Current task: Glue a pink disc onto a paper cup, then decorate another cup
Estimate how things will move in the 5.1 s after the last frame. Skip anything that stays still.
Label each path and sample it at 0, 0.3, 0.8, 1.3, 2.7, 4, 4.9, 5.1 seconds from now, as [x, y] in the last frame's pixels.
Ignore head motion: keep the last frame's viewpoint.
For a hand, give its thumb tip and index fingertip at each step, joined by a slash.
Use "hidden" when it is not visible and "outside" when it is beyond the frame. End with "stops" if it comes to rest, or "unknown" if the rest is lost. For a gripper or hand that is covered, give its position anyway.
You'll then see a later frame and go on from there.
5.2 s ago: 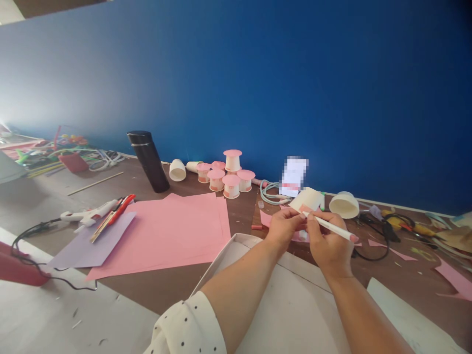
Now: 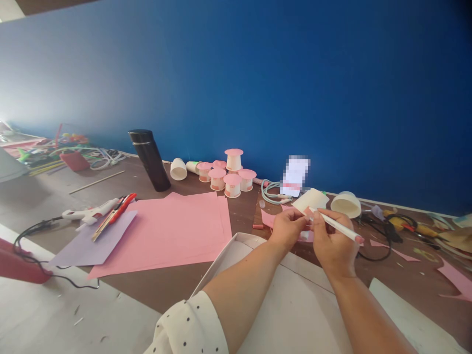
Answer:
white marker with pink end: [337, 225] [338, 225] [338, 225] [335, 226] [348, 229] [345, 224] [335, 225] [333, 226]
left hand: [317, 214]/[309, 218] [315, 215]/[308, 219] [315, 216]/[308, 218] [307, 210]/[304, 213] [304, 210]/[303, 211] [302, 210]/[302, 212] stops
right hand: [316, 214]/[318, 211] [318, 214]/[320, 211] [317, 214]/[319, 211] [314, 216]/[317, 211] [326, 209]/[324, 210] [332, 211]/[331, 207] [313, 215]/[314, 214] [312, 216]/[313, 215]

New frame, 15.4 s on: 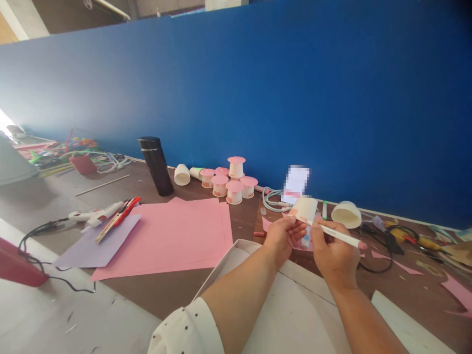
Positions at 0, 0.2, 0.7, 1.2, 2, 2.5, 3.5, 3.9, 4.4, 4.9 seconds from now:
white marker with pink end: [336, 234] [337, 234] [339, 234] [337, 234] [339, 234] [344, 235] [345, 242] [347, 243] [338, 234] [330, 235]
right hand: [315, 224]/[317, 223] [315, 224]/[316, 223] [317, 224]/[319, 222] [317, 225]/[318, 222] [317, 224]/[319, 223] [321, 222]/[323, 219] [317, 222]/[323, 222] [315, 221]/[322, 222] [324, 222]/[324, 212] [313, 225]/[311, 218]

